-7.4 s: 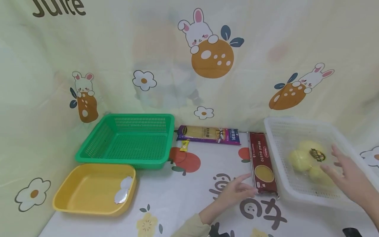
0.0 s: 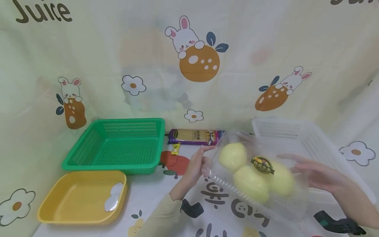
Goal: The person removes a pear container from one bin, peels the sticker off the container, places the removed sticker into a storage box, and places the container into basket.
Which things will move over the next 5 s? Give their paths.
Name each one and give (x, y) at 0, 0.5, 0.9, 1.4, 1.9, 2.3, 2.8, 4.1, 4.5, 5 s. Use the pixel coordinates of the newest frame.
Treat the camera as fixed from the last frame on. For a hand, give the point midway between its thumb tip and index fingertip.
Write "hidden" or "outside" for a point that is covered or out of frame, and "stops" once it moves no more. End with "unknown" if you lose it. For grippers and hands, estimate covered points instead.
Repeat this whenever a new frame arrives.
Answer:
clear plastic container of pears: (258, 176) (236, 183) (224, 184) (209, 187) (206, 188) (205, 189) stops
round fruit label sticker with white back: (262, 165) (240, 173) (228, 174) (212, 177) (208, 179) (207, 180) (207, 184) stops
left hand: (215, 146) (208, 154) (197, 157) (184, 165) (181, 169) (180, 173) (180, 176) stops
right hand: (289, 161) (269, 164) unknown

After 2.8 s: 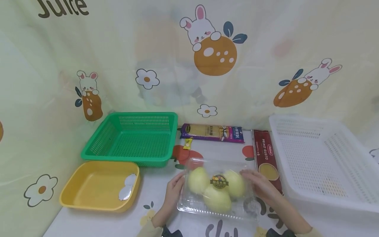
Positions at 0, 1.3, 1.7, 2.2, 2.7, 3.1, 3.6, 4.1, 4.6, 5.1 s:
right hand: (247, 171) (251, 167) (239, 175) (220, 182) (217, 183) stops

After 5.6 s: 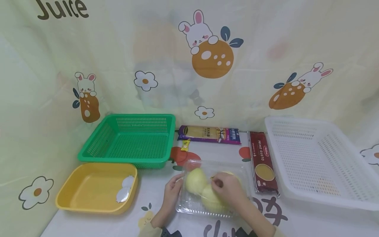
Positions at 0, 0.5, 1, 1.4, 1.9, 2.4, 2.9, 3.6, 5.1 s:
round fruit label sticker with white back: (217, 182) (220, 180) (220, 181) (221, 181) (218, 182) (220, 180) (223, 179) (217, 179) (175, 175)
left hand: (190, 174) (190, 175) (190, 175) (190, 175) (190, 175) (190, 175) (190, 174) (190, 174) (158, 183)
right hand: (218, 181) (222, 182) (228, 182) (227, 177) (223, 178) (227, 176) (233, 172) (228, 174) (189, 169)

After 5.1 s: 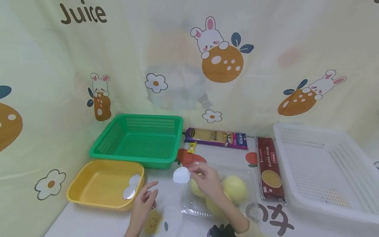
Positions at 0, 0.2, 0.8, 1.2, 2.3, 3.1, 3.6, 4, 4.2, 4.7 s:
round fruit label sticker with white back: (181, 176) (178, 175) (155, 180) (144, 183) (129, 182) (129, 187) (128, 191) stops
left hand: (164, 183) (150, 187) (116, 199) (109, 192) (107, 193) (107, 195) stops
right hand: (195, 171) (191, 170) (170, 175) (159, 177) (143, 177) (141, 181) (140, 182) (140, 183) (140, 183) (146, 184)

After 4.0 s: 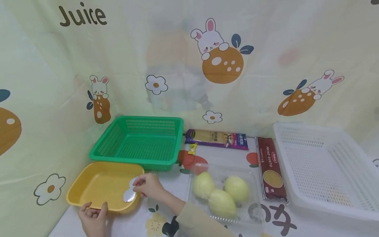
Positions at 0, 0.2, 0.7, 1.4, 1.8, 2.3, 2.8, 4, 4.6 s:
left hand: (107, 200) (107, 200) (108, 200) (111, 200) (126, 199) (170, 189) (195, 190) (197, 182) (194, 180)
right hand: (142, 185) (142, 186) (147, 187) (200, 183) (242, 186) (258, 188) (264, 191) (262, 192) (260, 191)

